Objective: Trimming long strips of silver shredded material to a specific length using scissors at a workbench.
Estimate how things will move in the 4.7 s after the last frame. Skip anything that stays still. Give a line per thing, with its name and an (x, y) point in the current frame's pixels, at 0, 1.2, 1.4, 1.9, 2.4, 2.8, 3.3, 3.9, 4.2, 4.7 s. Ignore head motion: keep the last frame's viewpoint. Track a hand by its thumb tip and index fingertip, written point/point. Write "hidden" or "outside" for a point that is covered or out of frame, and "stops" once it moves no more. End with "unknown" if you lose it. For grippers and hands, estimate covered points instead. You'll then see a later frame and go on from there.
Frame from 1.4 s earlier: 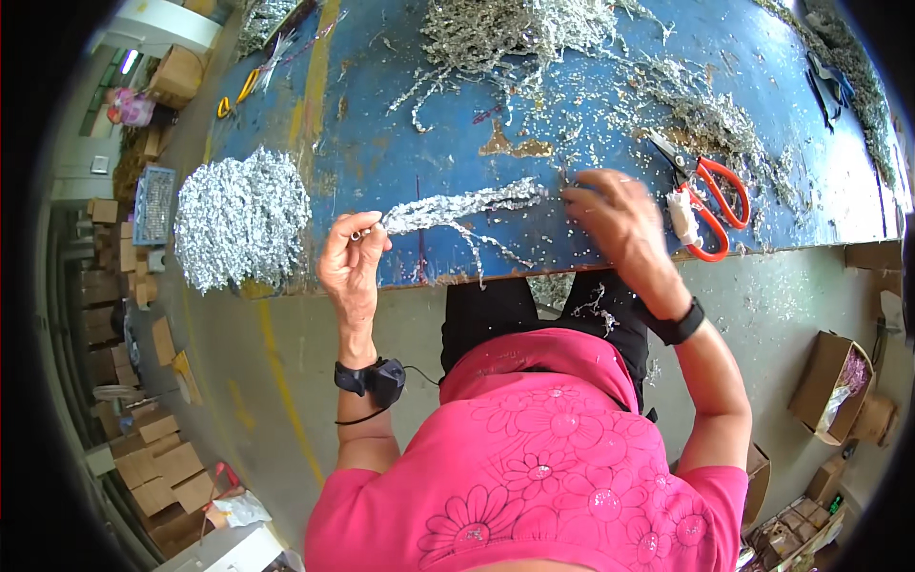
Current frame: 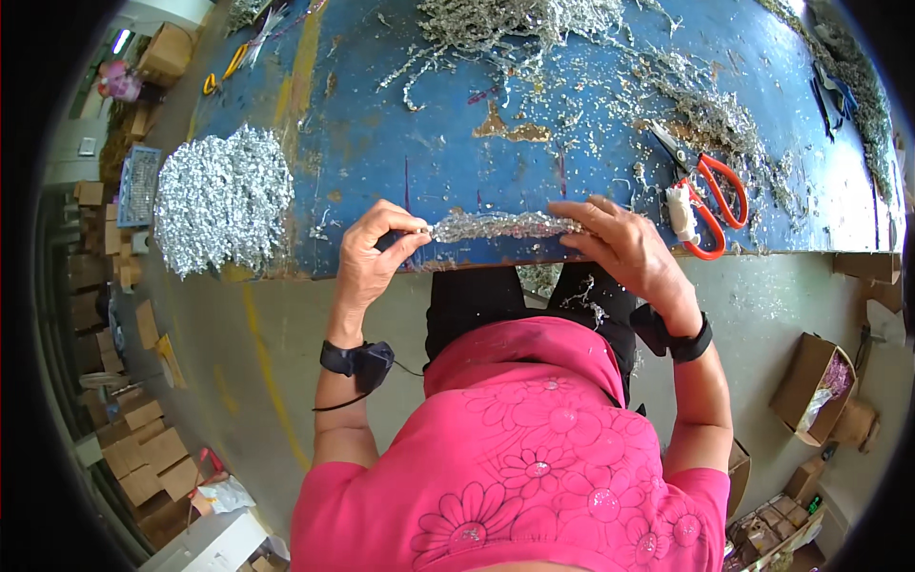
silver tinsel strand bundle: (503, 226) (489, 229) (494, 229) (493, 229) (496, 231) (488, 230) (501, 226) (493, 232) (493, 232) (455, 231)
red-handled scissors with white wrap: (696, 183) (696, 183) (696, 183) (696, 183) (696, 183) (694, 184) (700, 183) (778, 219) (687, 276) (625, 295)
left hand: (423, 237)/(416, 231) (391, 245)/(397, 236) (390, 242)/(396, 234) (388, 241)/(394, 235) (390, 242)/(396, 234) (378, 241)/(386, 229) (394, 241)/(398, 234) (383, 247)/(387, 234) (532, 245)/(530, 204) (556, 221)/(555, 207)
right hand: (570, 246)/(556, 208) (580, 233)/(569, 205) (602, 230)/(593, 204) (589, 212)/(589, 194) (670, 207)/(673, 190) (703, 230)/(716, 196) (712, 210)/(722, 171) (778, 244)/(772, 210) (722, 313)/(663, 267) (623, 328)/(599, 295)

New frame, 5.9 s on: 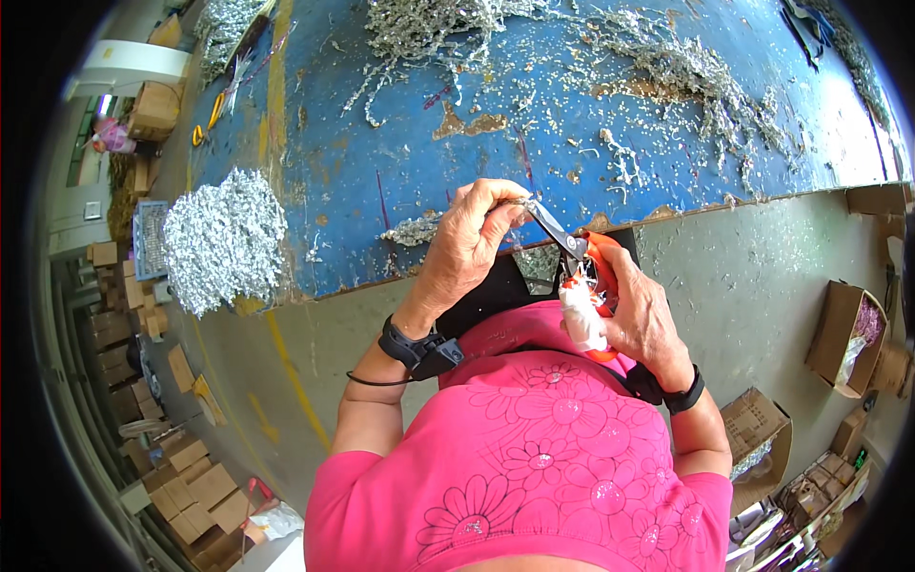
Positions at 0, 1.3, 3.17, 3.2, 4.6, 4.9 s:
silver tinsel strand bundle: (433, 227) (486, 236) hidden hidden hidden hidden
red-handled scissors with white wrap: (582, 272) (578, 272) (636, 223) (638, 223) (709, 141) (709, 140)
left hand: (515, 209)/(519, 199) (506, 199)/(521, 194) (266, 254)/(235, 244) (284, 237)/(247, 222) outside outside
right hand: (571, 309)/(592, 242) (587, 297)/(593, 244) (644, 225)/(629, 226) (643, 228)/(634, 221) (712, 167)/(725, 127) (715, 170)/(727, 131)

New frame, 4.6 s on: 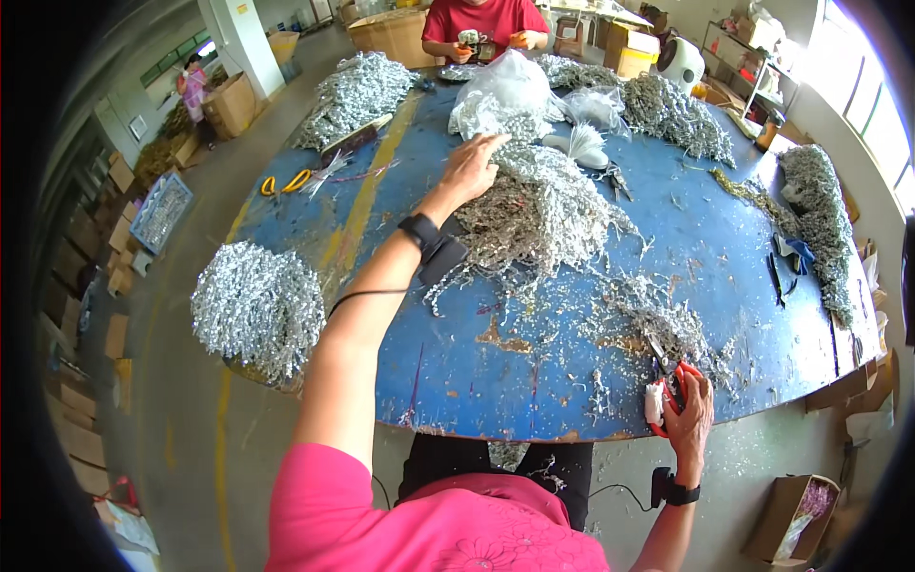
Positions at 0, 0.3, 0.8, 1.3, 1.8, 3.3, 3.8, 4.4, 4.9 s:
silver tinsel strand bundle: hidden hidden hidden (535, 385) (550, 302) (485, 383) (498, 398) (490, 395) (507, 403)
left hand: (495, 170)/(501, 153) (500, 164)/(499, 155) (443, 36)/(447, 33) (538, 365)/(539, 358) (513, 278)/(521, 260) (435, 371)/(435, 358) (421, 389)/(426, 385) (429, 398)/(435, 394) (442, 411)/(450, 411)
right hand: (667, 400)/(686, 371) (670, 402)/(687, 373) (673, 397)/(689, 367) (674, 384)/(694, 362) (680, 397)/(694, 376) (515, 415)/(514, 387) (557, 423)/(555, 387) (510, 403)/(511, 386) (566, 389)/(558, 379)

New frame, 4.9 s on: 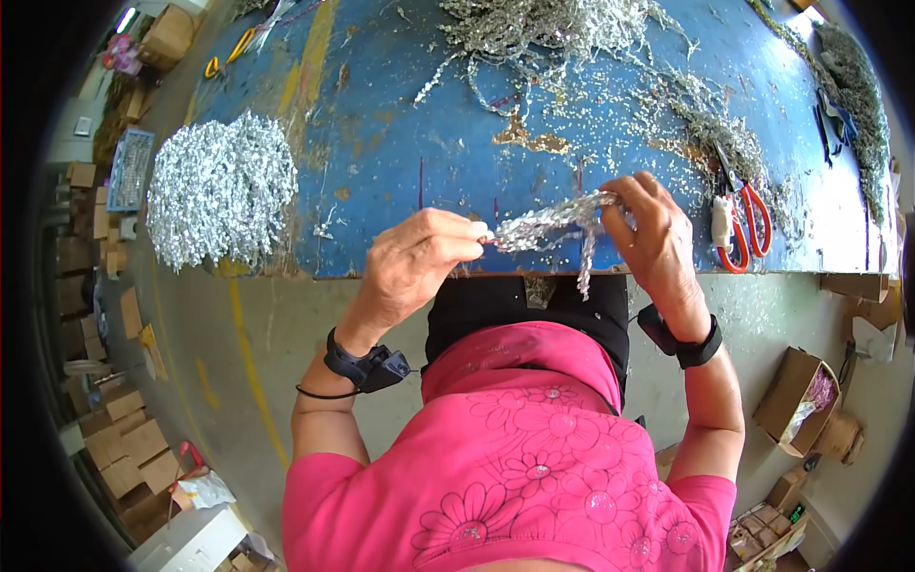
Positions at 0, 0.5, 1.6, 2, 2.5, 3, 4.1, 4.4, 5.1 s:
silver tinsel strand bundle: (550, 225) (560, 238) (564, 258) (538, 245) (510, 223) (497, 227) (501, 233) (502, 234) (481, 229)
left hand: (463, 246)/(476, 245) (459, 226)/(460, 222) (498, 267)/(514, 265) (432, 231)/(436, 229) (424, 234)/(427, 227) (411, 238)/(412, 233) (396, 235)/(398, 231) (397, 238)/(400, 234) (575, 252)/(584, 239)
right hand: (623, 205)/(610, 191) (684, 213)/(628, 203) (534, 326)/(575, 186) (591, 282)/(575, 247) (594, 243)/(578, 210) (587, 234)/(579, 211) (591, 249)/(593, 224) (598, 247)/(600, 224) (591, 247)/(593, 226)

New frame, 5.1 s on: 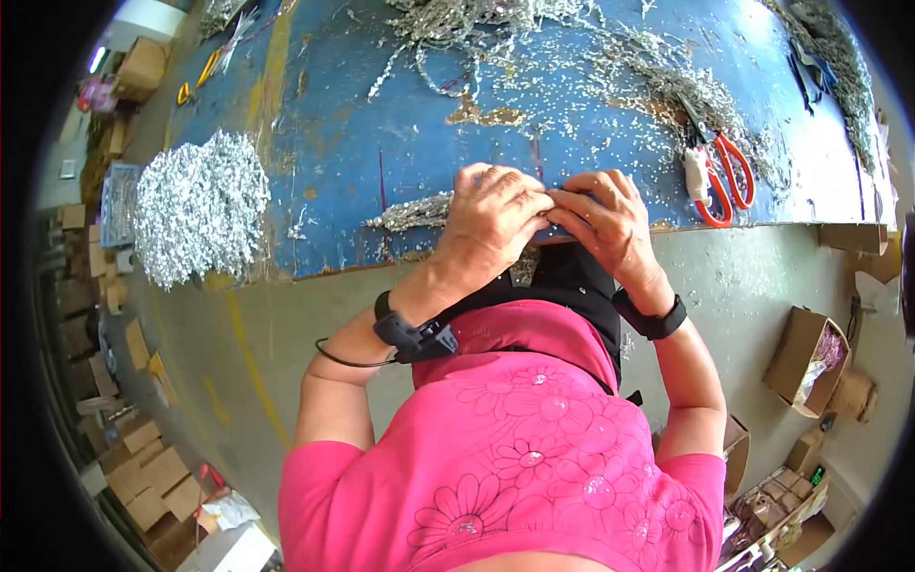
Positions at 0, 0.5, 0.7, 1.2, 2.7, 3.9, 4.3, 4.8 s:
red-handled scissors with white wrap: (711, 160) (711, 160) (711, 160) (715, 162) (579, 280) (589, 284) (596, 280) (585, 282)
silver tinsel strand bundle: (443, 212) (456, 208) (454, 210) (457, 206) (457, 211) (453, 213) (480, 210) (478, 211)
left hand: (542, 222)/(547, 207) (552, 219)/(555, 216) (554, 217)/(560, 214) (551, 215)/(552, 209) (543, 218)/(554, 212) (535, 228)/(542, 220) (516, 203)/(523, 187) (510, 192)/(518, 176)
right hand: (559, 215)/(558, 194) (727, 205)/(735, 180) (732, 195)/(744, 171) (731, 185)/(741, 167) (551, 319)/(566, 273) (572, 310)/(573, 286) (572, 312)/(581, 271) (566, 311)/(578, 262)

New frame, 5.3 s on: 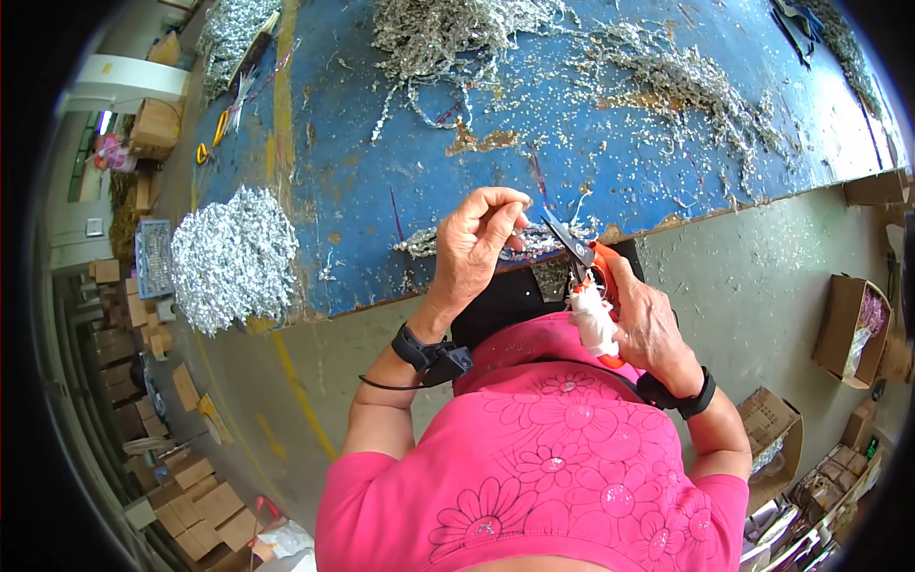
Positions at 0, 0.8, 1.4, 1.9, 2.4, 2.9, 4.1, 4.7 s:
red-handled scissors with white wrap: (589, 282) (589, 282) (628, 282) (597, 305) (590, 299) (649, 275) (592, 305) (614, 286)
silver tinsel strand bundle: (493, 239) (491, 239) (456, 237) (452, 237) (453, 235) (445, 237) (450, 237) (443, 236)
left hand: (514, 208)/(523, 198) (526, 219)/(531, 212) (544, 253)/(543, 247) (529, 231)/(523, 226) (529, 231)/(526, 229) (532, 239)/(532, 228) (534, 242)/(533, 237) (529, 216)/(532, 200)
right hand: (579, 308)/(598, 250) (580, 300)/(601, 248) (618, 311)/(630, 280) (590, 337)/(600, 274) (581, 318)/(594, 261) (624, 300)/(621, 268) (586, 331)/(596, 271) (606, 310)/(617, 273)

